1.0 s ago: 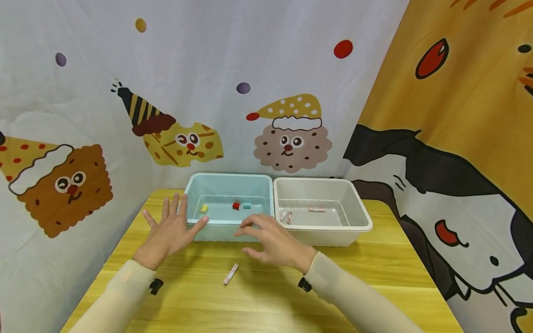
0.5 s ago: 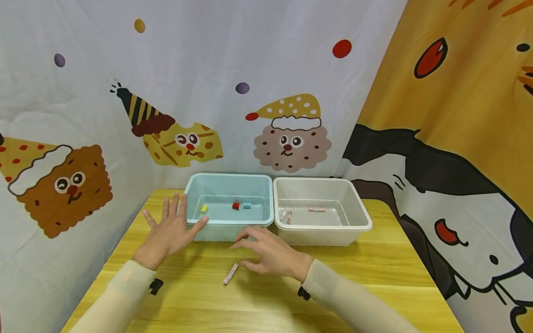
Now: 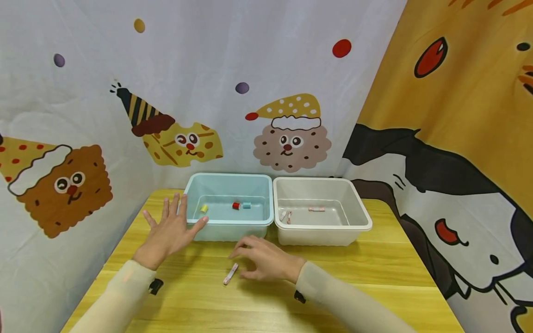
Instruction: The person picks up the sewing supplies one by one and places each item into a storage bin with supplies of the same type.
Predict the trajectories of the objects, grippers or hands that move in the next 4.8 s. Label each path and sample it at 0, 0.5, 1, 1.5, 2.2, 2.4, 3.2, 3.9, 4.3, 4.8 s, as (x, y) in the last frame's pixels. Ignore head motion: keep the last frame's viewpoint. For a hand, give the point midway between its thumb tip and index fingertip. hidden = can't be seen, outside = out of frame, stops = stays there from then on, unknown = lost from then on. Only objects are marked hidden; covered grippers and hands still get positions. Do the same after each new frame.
small pink and white sewing clip: (231, 274) (231, 274) (231, 273) (232, 275) (236, 269) (238, 268) (246, 259) (263, 243) (272, 226) (282, 208)
right hand: (235, 269) (229, 277) (229, 280) (233, 278) (238, 271) (240, 270) (249, 262) (264, 246) (274, 230) (285, 210)

